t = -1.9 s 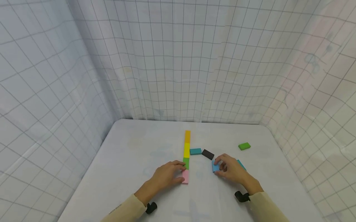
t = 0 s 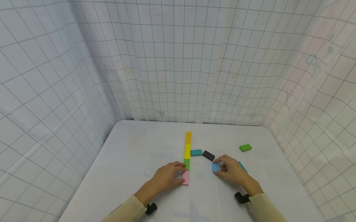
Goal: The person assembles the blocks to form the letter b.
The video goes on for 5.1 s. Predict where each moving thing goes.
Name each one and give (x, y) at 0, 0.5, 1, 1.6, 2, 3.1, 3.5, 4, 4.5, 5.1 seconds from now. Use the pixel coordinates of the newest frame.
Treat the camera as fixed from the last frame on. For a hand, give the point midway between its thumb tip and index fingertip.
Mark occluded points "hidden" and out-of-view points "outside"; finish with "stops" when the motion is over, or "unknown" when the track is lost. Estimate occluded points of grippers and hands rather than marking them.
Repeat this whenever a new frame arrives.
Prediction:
right hand: (209, 168) (209, 168) (209, 168) (209, 168) (211, 168) (223, 164) (227, 163) (230, 165) stops

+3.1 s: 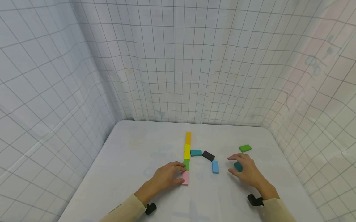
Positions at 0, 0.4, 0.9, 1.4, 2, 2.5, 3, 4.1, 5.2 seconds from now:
teal block: (239, 166) (239, 166) (241, 167) (240, 167) (239, 167) (237, 166) (232, 165) (216, 168) (200, 176)
right hand: (222, 164) (226, 164) (230, 166) (231, 166) (230, 166) (228, 165) (224, 164) (207, 168) (192, 176)

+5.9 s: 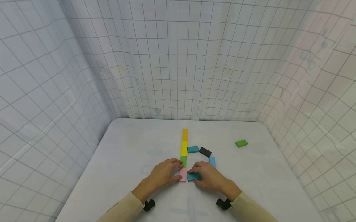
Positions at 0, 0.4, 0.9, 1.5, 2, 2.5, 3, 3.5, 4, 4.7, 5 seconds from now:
right hand: (185, 177) (184, 177) (184, 177) (184, 177) (184, 177) (186, 175) (193, 171) (206, 162) (218, 153) (230, 145) (232, 145)

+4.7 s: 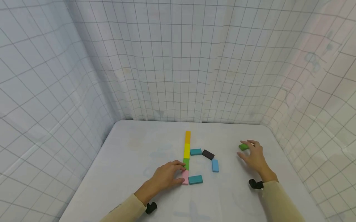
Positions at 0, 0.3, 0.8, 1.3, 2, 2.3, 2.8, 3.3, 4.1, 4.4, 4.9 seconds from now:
green block: (244, 147) (244, 147) (243, 148) (242, 152) (239, 154) (237, 155) (234, 154) (228, 157) (216, 168) (212, 173) (210, 176)
right hand: (234, 147) (235, 147) (235, 149) (232, 153) (229, 155) (228, 155) (225, 155) (220, 158) (207, 170) (203, 175) (200, 178)

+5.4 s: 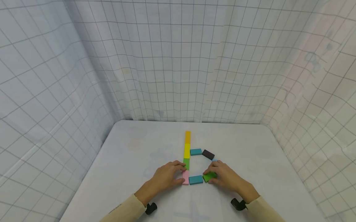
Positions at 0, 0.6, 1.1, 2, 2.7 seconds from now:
right hand: (200, 179) (201, 174) (209, 166) (209, 166) (207, 162)

